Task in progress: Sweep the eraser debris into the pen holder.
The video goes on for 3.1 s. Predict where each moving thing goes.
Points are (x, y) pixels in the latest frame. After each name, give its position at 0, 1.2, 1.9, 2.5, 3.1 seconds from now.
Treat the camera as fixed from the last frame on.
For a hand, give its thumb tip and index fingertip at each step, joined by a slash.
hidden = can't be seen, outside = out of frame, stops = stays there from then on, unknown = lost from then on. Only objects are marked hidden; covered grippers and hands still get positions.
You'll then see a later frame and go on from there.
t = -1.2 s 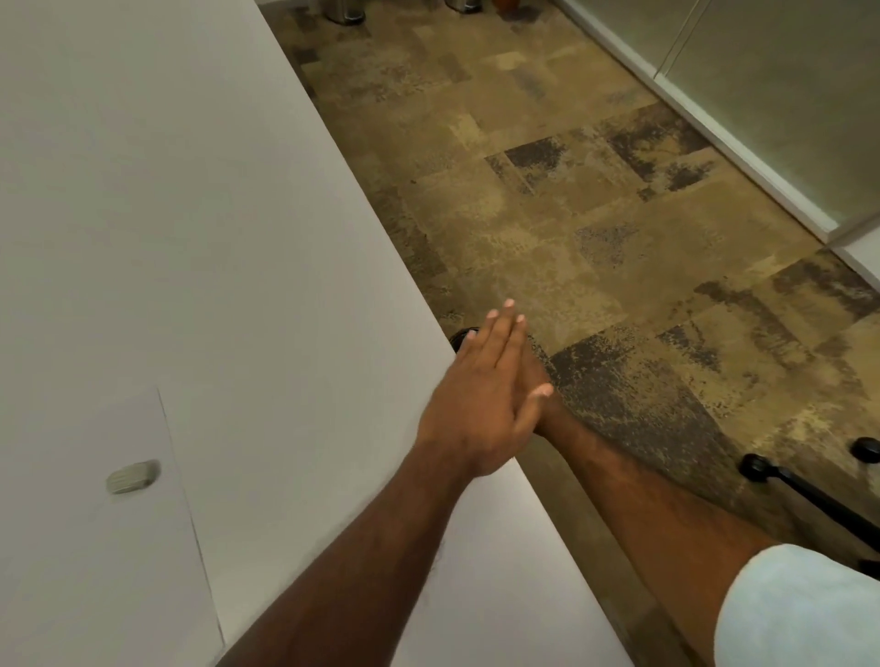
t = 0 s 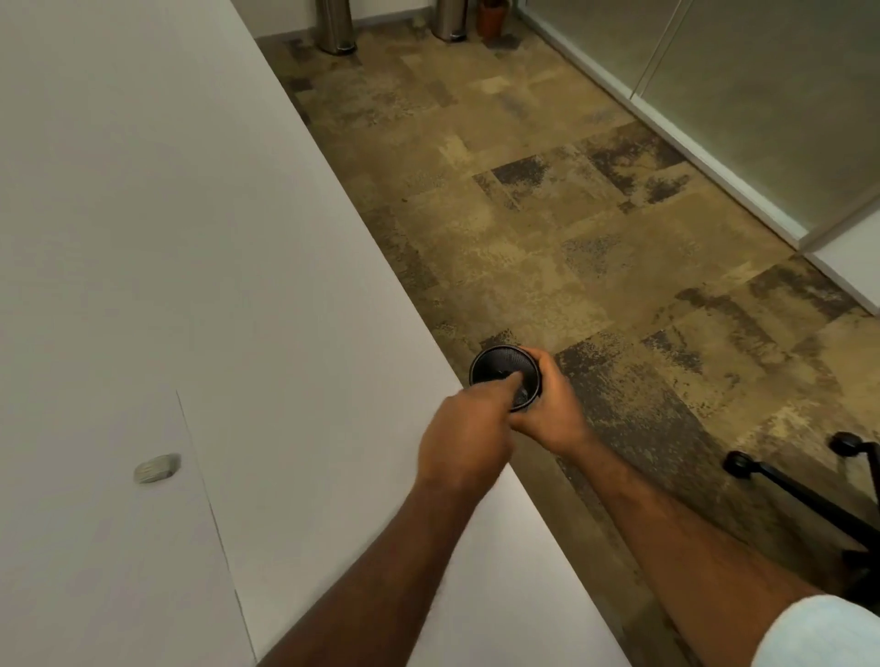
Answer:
black mesh pen holder with white label: (505, 378) (316, 315) stops
small white eraser: (157, 469) (157, 469) (157, 469) (234, 380) (166, 395)
left hand: (500, 404)/(518, 369) (134, 662)/(115, 636) outside/(104, 602) (148, 665)/(164, 591) outside
right hand: (487, 412)/(515, 354) (293, 349)/(339, 278) (168, 472)/(175, 453) (213, 380)/(241, 383) (195, 428)/(206, 412)

